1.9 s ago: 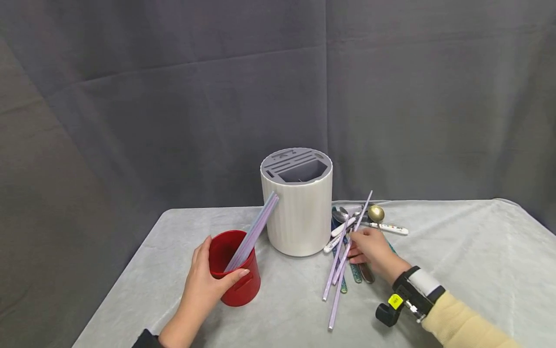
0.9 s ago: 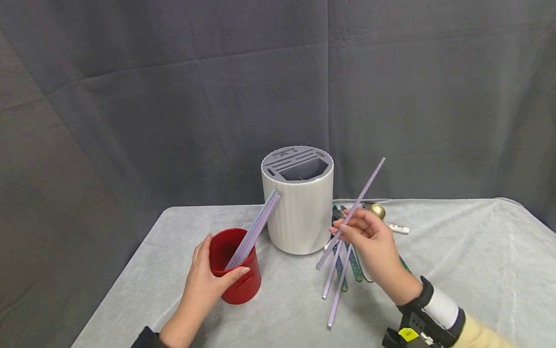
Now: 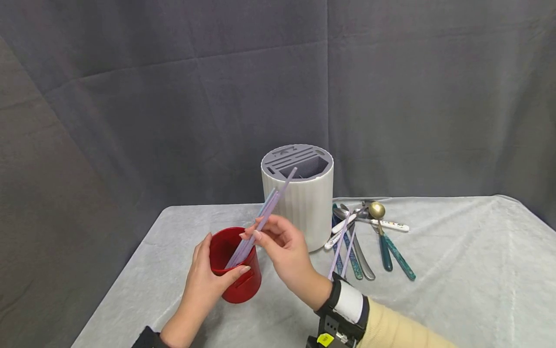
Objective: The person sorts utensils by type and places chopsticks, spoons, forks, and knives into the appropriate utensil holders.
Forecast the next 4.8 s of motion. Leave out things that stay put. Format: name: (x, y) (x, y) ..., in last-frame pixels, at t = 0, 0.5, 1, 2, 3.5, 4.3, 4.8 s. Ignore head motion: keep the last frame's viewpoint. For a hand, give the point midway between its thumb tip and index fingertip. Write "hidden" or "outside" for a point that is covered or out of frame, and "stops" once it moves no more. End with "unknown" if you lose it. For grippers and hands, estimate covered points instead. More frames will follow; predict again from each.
purple chopstick: (268, 215) (254, 225) (256, 229) hidden hidden hidden hidden
purple chopstick: (346, 265) (346, 265) (346, 265) (346, 265) (366, 255) (304, 212) (268, 224)
right hand: (257, 226) (246, 240) (263, 239) (346, 248) (356, 224) (304, 205) (268, 218)

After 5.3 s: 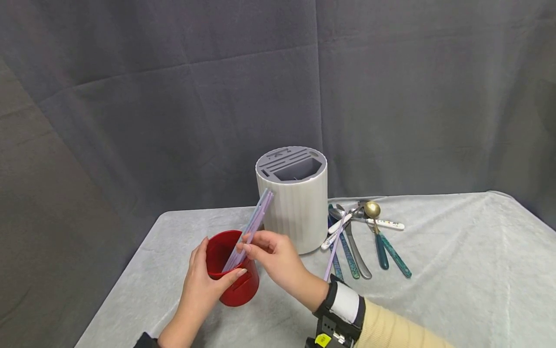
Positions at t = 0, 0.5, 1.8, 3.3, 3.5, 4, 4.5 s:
purple chopstick: (333, 253) (333, 253) (339, 251) (256, 232) (256, 234) hidden hidden
right hand: (247, 241) (282, 244) (335, 244) (240, 247) (242, 246) (312, 237) (386, 229)

